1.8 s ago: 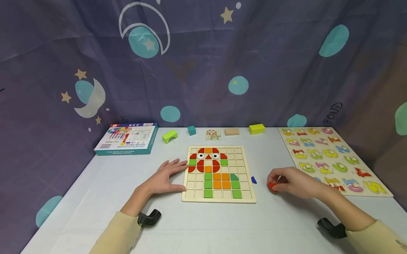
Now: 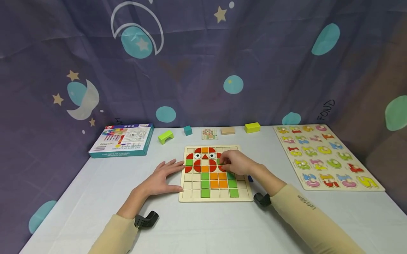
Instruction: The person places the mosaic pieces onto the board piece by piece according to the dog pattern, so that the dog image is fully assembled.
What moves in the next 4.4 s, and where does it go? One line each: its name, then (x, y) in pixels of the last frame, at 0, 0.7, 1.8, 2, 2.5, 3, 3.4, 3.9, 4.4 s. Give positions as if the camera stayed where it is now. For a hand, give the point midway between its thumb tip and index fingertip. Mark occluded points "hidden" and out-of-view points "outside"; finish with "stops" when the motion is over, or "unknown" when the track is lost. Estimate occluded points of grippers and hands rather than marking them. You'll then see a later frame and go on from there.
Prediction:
blue semicircle mosaic piece: (251, 179) (251, 179) (251, 179) (250, 178) (253, 179) (244, 177) (239, 177) stops
right hand: (227, 168) (230, 168) (258, 180) (255, 181) (257, 182) (250, 180) (245, 179) stops

